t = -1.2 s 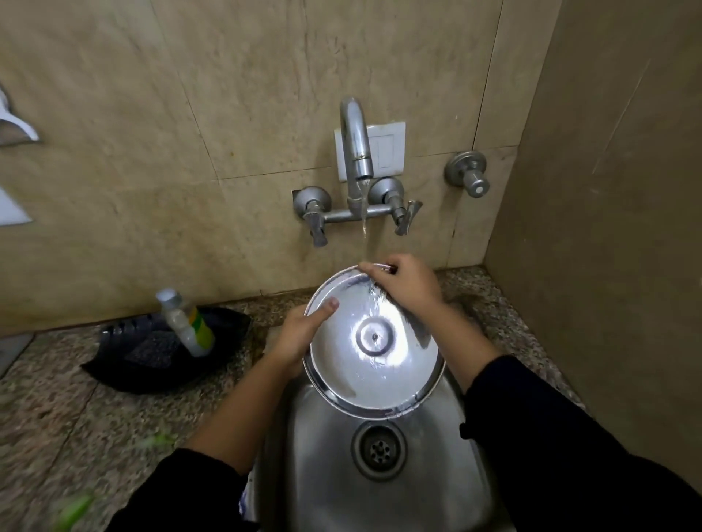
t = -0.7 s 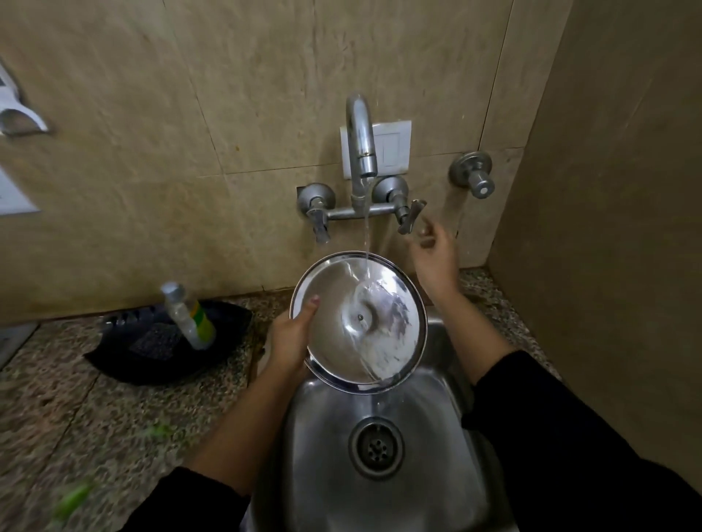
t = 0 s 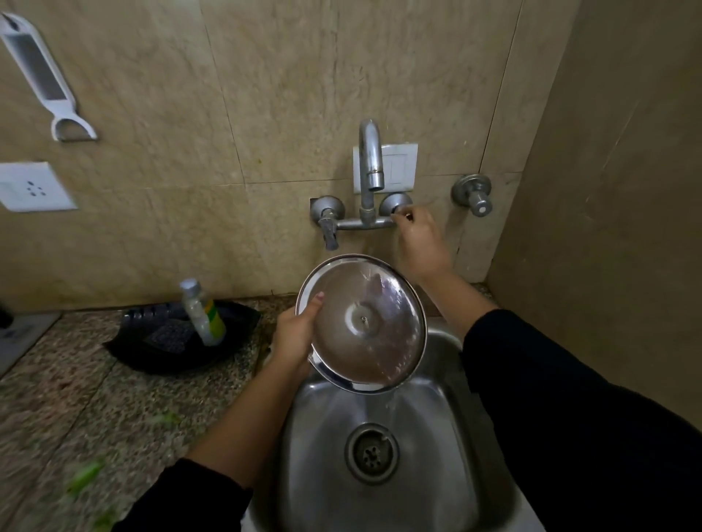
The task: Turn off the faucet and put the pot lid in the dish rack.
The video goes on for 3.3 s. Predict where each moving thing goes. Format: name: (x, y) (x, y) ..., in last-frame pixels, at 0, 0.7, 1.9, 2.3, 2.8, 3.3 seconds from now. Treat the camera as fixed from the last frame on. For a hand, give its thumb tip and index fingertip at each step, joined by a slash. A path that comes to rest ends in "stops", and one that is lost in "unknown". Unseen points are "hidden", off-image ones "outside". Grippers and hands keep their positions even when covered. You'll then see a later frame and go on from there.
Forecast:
steel pot lid with black knob: (362, 322) (345, 353) outside outside outside outside
chrome faucet lever handle: (404, 217) (412, 231) hidden hidden hidden hidden
left hand: (326, 293)/(330, 301) (304, 328)/(323, 341) outside outside outside outside
right hand: (411, 241)/(395, 214) (387, 369)/(377, 360) outside outside outside outside

